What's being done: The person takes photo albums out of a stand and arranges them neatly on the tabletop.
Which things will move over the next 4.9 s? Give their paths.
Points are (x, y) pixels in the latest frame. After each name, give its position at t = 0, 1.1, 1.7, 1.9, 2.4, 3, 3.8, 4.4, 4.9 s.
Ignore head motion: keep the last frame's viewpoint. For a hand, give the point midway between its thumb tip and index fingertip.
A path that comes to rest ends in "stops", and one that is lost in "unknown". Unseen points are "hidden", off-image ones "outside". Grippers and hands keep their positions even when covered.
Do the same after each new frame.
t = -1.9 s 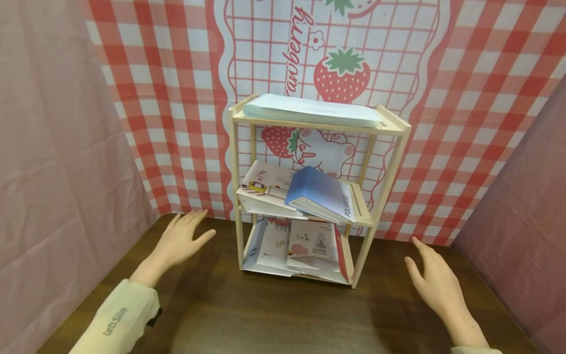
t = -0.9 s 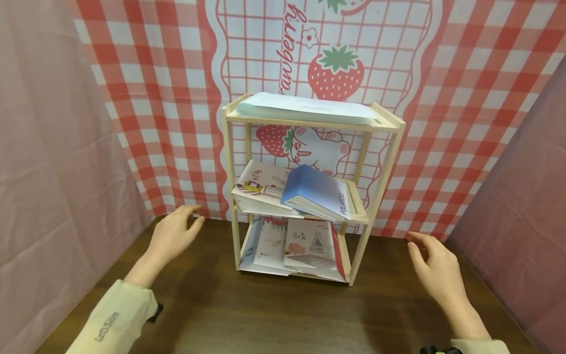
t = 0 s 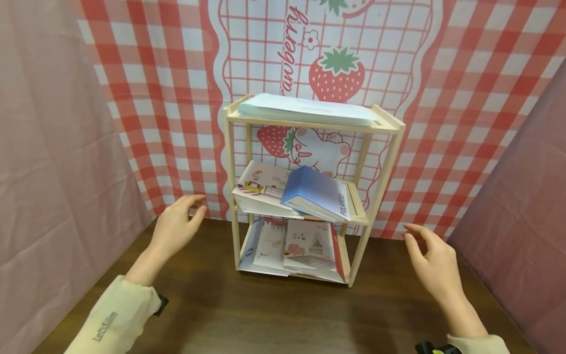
left hand: (212, 202) (220, 191) (223, 185) (224, 181) (223, 172) (227, 165) (233, 152) (242, 140) (249, 124)
right hand: (409, 230) (405, 223) (399, 220) (397, 217) (396, 203) (393, 201) (393, 182) (390, 167) (383, 151)

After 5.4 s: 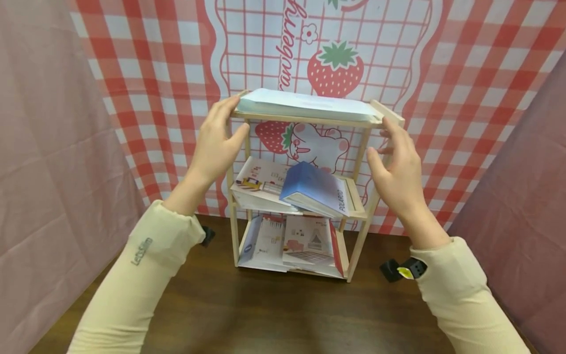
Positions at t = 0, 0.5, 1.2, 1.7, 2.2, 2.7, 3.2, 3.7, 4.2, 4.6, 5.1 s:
left hand: (252, 109) (255, 107) (257, 110) (257, 111) (252, 108) (248, 99) (248, 98) (246, 102) (244, 108) (241, 113) (240, 118)
right hand: (380, 134) (370, 121) (370, 118) (375, 117) (380, 122) (383, 113) (380, 113) (382, 115) (381, 117) (380, 124) (379, 133)

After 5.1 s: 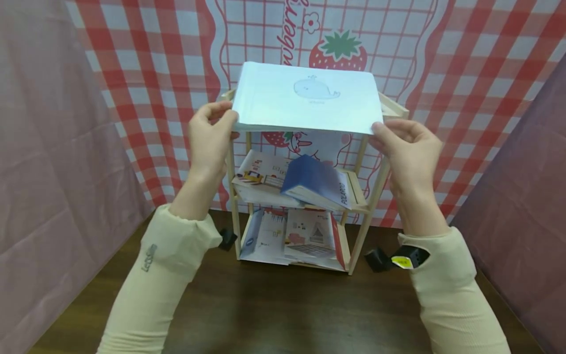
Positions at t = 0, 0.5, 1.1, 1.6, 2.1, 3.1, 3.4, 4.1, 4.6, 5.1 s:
light blue photo album with whale cover: (307, 98) (306, 100) (305, 107) (306, 111) (305, 117) (304, 125) (299, 126) (287, 141) (282, 149) (274, 156)
left hand: (240, 110) (242, 116) (244, 121) (242, 124) (242, 129) (241, 135) (233, 135) (228, 148) (224, 154) (220, 159)
right hand: (382, 125) (380, 131) (370, 143) (366, 150) (362, 155) (358, 168) (354, 174) (344, 182) (340, 189) (334, 198)

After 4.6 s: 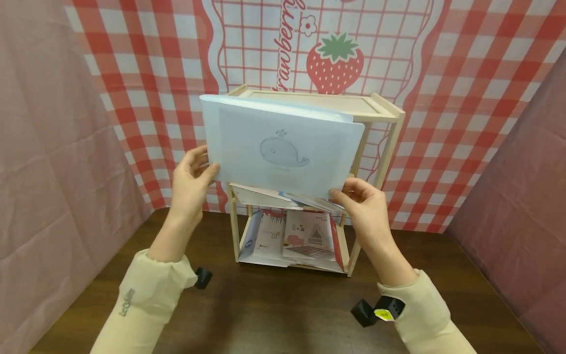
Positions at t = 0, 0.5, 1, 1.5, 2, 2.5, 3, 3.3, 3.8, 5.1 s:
light blue photo album with whale cover: (279, 150) (271, 158) (267, 164) (259, 173) (250, 186) (245, 194) (243, 199) (240, 204) (234, 212) (217, 236)
left hand: (222, 156) (218, 161) (215, 170) (212, 179) (208, 192) (207, 199) (206, 201) (204, 204) (202, 212) (195, 239)
right hand: (337, 190) (331, 199) (325, 203) (317, 211) (306, 221) (299, 229) (296, 234) (293, 238) (285, 244) (258, 266)

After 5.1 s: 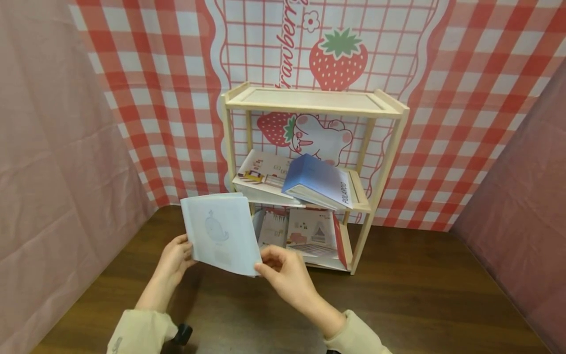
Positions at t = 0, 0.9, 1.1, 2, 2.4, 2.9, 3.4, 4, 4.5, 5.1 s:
light blue photo album with whale cover: (219, 234) (218, 245) (218, 245) (210, 251) (204, 250) (200, 250) (197, 247) (198, 246) (195, 249) (193, 248)
left hand: (198, 237) (194, 247) (193, 249) (183, 256) (179, 256) (178, 259) (172, 259) (172, 259) (169, 262) (164, 264)
right hand: (260, 263) (253, 272) (253, 272) (243, 274) (238, 272) (232, 274) (229, 268) (232, 259) (230, 262) (222, 255)

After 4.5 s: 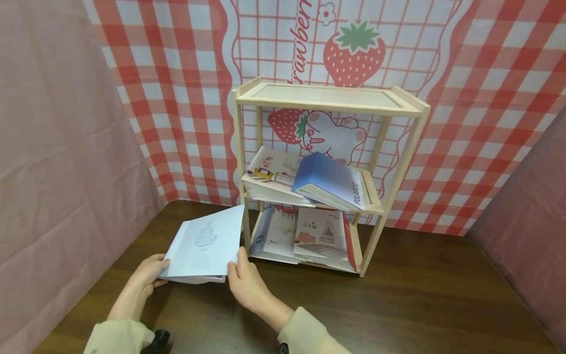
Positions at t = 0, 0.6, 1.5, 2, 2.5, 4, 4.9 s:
left hand: (177, 257) (172, 259) (166, 255) (162, 258) (158, 257) (168, 251) (174, 245)

